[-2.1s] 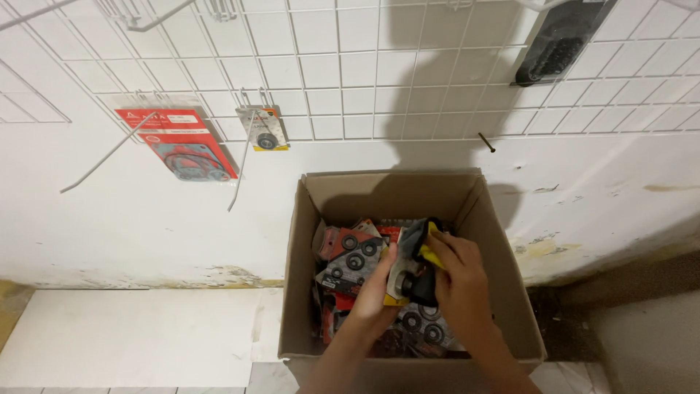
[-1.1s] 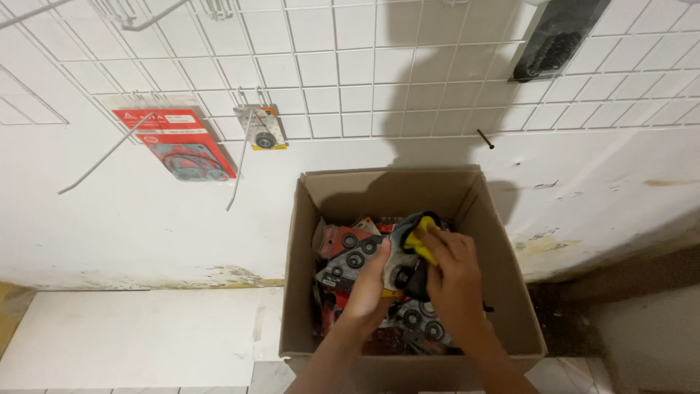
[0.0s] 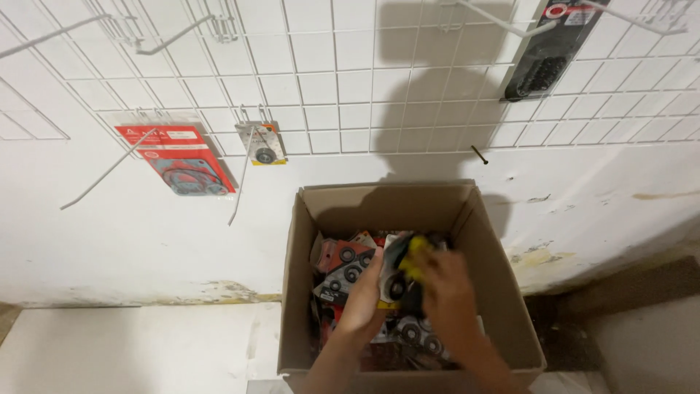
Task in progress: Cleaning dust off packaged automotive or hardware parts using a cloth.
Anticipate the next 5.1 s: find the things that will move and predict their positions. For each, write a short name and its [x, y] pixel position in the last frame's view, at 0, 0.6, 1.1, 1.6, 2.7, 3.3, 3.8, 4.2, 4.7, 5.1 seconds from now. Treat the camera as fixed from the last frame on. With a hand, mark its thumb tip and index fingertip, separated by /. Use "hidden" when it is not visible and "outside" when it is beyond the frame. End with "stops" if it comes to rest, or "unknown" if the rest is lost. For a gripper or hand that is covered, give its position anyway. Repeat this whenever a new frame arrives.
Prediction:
white and yellow bearing blister pack: [394, 274] [382, 263] [383, 265] [380, 264] [402, 282] [395, 280] [401, 282] [397, 286] [394, 282] [408, 279]
yellow and dark gray cloth: [413, 266] [411, 281] [407, 309] [395, 316] [420, 272] [407, 288] [419, 270] [414, 279] [410, 273] [432, 263]
left hand: [378, 251]/[406, 248] [355, 242]/[388, 223] [363, 256]/[373, 227] [357, 257]/[377, 231] [386, 259]/[420, 260] [375, 256]/[406, 261] [383, 256]/[407, 250] [385, 256]/[409, 255] [378, 247]/[393, 246] [396, 255]/[402, 254]
right hand: [432, 281]/[410, 250] [420, 306]/[408, 277] [424, 338]/[406, 309] [407, 340]/[396, 312] [436, 285]/[423, 255] [416, 305]/[406, 285] [430, 283]/[420, 254] [428, 294]/[414, 265] [422, 280]/[412, 273] [440, 281]/[429, 250]

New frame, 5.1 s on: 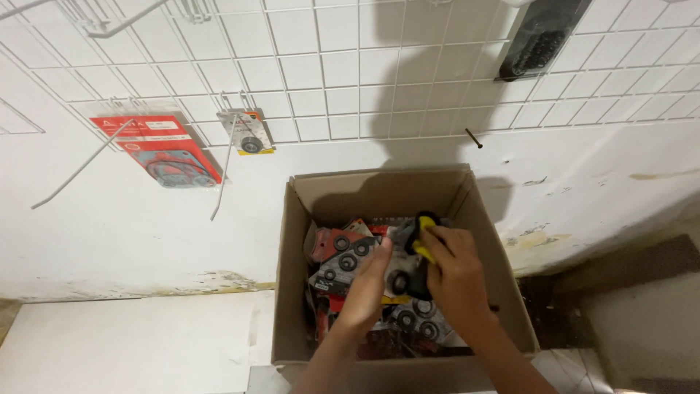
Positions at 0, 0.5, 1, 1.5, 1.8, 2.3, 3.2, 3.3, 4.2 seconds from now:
white and yellow bearing blister pack: [398, 266] [385, 253] [369, 250] [367, 251] [385, 262] [382, 251] [389, 271] [390, 269] [387, 258]
yellow and dark gray cloth: [422, 248] [409, 267] [396, 289] [390, 292] [401, 270] [385, 287] [408, 249] [411, 253] [401, 243]
left hand: [385, 242]/[391, 241] [366, 232]/[394, 220] [343, 240]/[357, 209] [342, 239]/[358, 212] [377, 244]/[393, 221] [372, 239]/[388, 216] [384, 236]/[401, 214] [385, 235]/[405, 215] [381, 226]/[406, 218]
right hand: [430, 267]/[419, 236] [415, 288]/[404, 257] [401, 313]/[388, 287] [402, 314]/[385, 288] [415, 277]/[395, 255] [398, 298]/[376, 291] [419, 260]/[413, 233] [421, 262]/[410, 234] [404, 273]/[393, 260]

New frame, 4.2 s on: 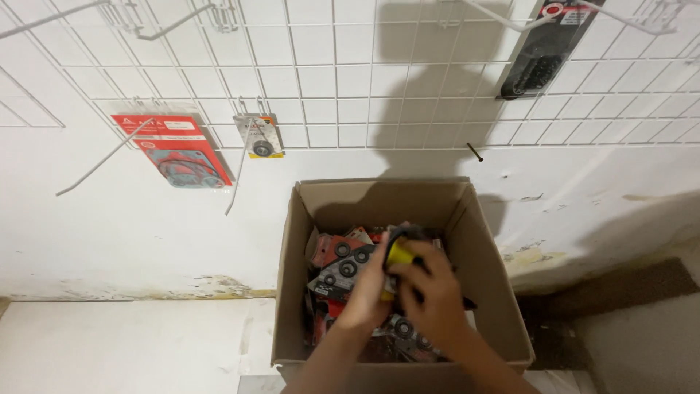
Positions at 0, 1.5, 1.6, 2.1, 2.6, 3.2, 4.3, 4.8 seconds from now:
white and yellow bearing blister pack: [389, 268] [394, 260] [389, 255] [390, 253] [393, 215] [387, 218] [391, 238] [386, 235]
yellow and dark gray cloth: [404, 254] [416, 252] [398, 264] [409, 242] [410, 204] [406, 216] [407, 233] [401, 238]
left hand: [385, 237]/[408, 230] [383, 239]/[406, 217] [379, 237]/[409, 222] [380, 225]/[412, 228] [387, 173]/[389, 189] [386, 173]/[385, 191] [381, 204]/[387, 218] [374, 216]/[384, 214]
right hand: [405, 283]/[395, 270] [417, 261]/[416, 231] [393, 277]/[392, 248] [413, 251]/[408, 222] [412, 199]/[409, 180] [403, 211]/[403, 191] [409, 229]/[406, 213] [397, 235]/[398, 215]

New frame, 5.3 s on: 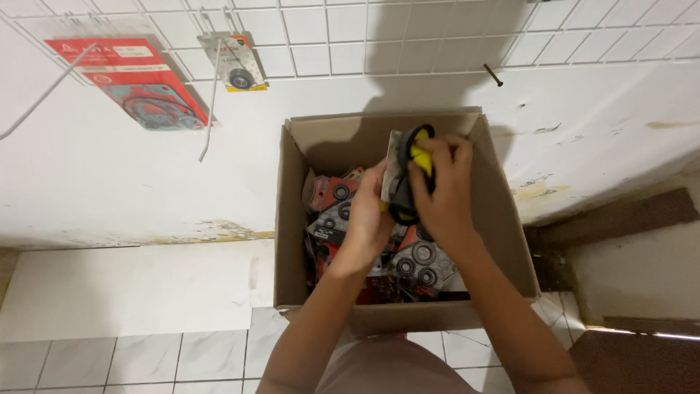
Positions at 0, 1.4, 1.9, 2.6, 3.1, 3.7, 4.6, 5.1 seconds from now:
white and yellow bearing blister pack: [393, 172] [389, 167] [386, 176] [382, 174] [389, 185] [387, 182] [385, 187] [388, 180]
yellow and dark gray cloth: [416, 169] [394, 186] [406, 176] [390, 184] [409, 175] [409, 171] [406, 168] [412, 166]
left hand: [382, 161]/[400, 153] [373, 153]/[371, 159] [377, 158]/[384, 163] [377, 151]/[386, 163] [381, 160]/[374, 169] [372, 165]/[380, 167] [382, 146]/[380, 157] [378, 166]/[392, 167]
right hand: [415, 161]/[419, 144] [394, 191]/[393, 162] [408, 180]/[408, 153] [396, 193]/[385, 167] [419, 183]/[413, 150] [417, 179]/[415, 147] [411, 173]/[413, 144] [416, 173]/[416, 142]

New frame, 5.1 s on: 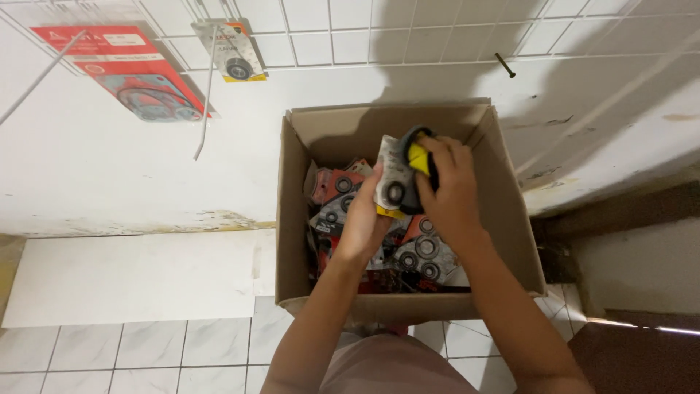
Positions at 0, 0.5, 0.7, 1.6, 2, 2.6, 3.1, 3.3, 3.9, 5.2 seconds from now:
white and yellow bearing blister pack: [393, 177] [390, 173] [387, 173] [390, 177] [397, 182] [403, 188] [406, 180] [392, 176] stops
yellow and dark gray cloth: [418, 164] [416, 180] [410, 187] [407, 173] [415, 177] [423, 182] [443, 175] [426, 193] [412, 179] [410, 179]
left hand: [382, 163]/[397, 164] [375, 158]/[393, 160] [369, 156]/[385, 155] [402, 145]/[401, 147] [382, 147]/[404, 153] [394, 157]/[403, 165] [391, 167]/[388, 153] [373, 162]/[345, 140] [385, 155]/[394, 139] [391, 159]/[402, 154]
right hand: [422, 171]/[422, 139] [414, 181]/[423, 152] [406, 192]/[408, 169] [413, 175]/[408, 141] [419, 172]/[408, 161] [425, 174]/[420, 169] [449, 171]/[445, 151] [433, 185]/[430, 165] [417, 175]/[411, 153] [411, 179]/[412, 158]

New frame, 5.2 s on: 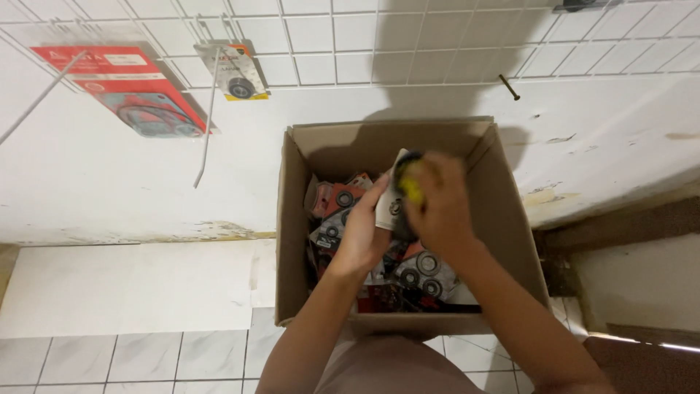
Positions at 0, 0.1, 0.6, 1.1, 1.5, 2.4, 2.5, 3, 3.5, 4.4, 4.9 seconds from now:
white and yellow bearing blister pack: [392, 192] [393, 199] [393, 175] [391, 194] [394, 194] [392, 181] [389, 191] [395, 203] [405, 183] [391, 194] [400, 193]
yellow and dark gray cloth: [409, 192] [413, 188] [384, 211] [411, 189] [418, 183] [387, 223] [405, 194] [415, 196] [392, 225] [406, 201] [427, 183]
left hand: [390, 172]/[401, 167] [395, 173]/[407, 165] [372, 168]/[384, 167] [384, 171]/[400, 170] [381, 178]/[395, 174] [370, 173]/[390, 173] [377, 175]/[393, 173] [385, 166]/[412, 176] [369, 163]/[401, 168] [390, 165]/[404, 159] [406, 168]/[399, 159]
right hand: [410, 192]/[411, 171] [415, 191]/[416, 172] [382, 223]/[377, 210] [411, 190]/[408, 166] [418, 183]/[411, 165] [381, 233]/[375, 219] [400, 201]/[402, 180] [410, 196]/[412, 171] [382, 230]/[374, 214] [403, 198]/[400, 180] [425, 183]/[424, 160]

